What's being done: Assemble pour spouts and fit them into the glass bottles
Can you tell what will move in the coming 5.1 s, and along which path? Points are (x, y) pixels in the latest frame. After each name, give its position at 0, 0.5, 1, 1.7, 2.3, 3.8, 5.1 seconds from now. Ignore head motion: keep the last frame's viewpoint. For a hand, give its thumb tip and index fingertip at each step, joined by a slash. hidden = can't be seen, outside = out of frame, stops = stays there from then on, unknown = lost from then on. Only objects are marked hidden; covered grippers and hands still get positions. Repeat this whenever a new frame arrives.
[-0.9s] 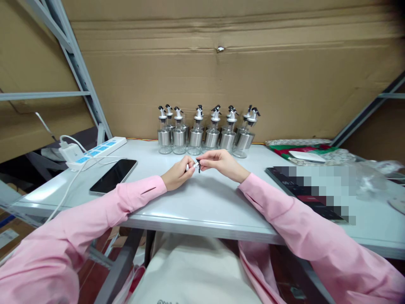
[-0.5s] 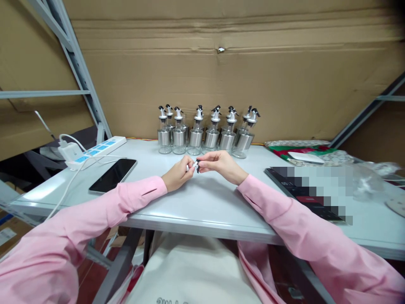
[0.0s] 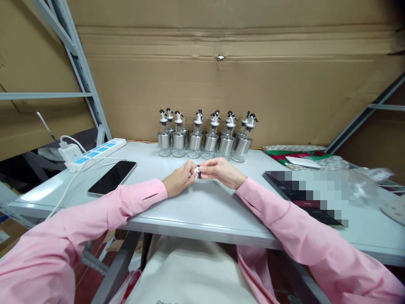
silver and black pour spout: (196, 171) (194, 168) (193, 169) (192, 171) (191, 169) (236, 131) (237, 129)
glass bottle with steel sleeve: (186, 139) (186, 139) (186, 139) (186, 139) (186, 139) (187, 136) (213, 166)
left hand: (193, 173)/(190, 173) (191, 173)/(190, 173) (192, 172)/(189, 172) (195, 176)/(187, 174) (197, 175)/(188, 172) (190, 109)/(191, 104) (225, 137)/(219, 121)
right hand: (196, 170)/(198, 168) (198, 168)/(199, 164) (197, 168)/(198, 165) (195, 173)/(199, 167) (195, 166)/(198, 164) (244, 126)/(244, 128) (251, 112)/(243, 114)

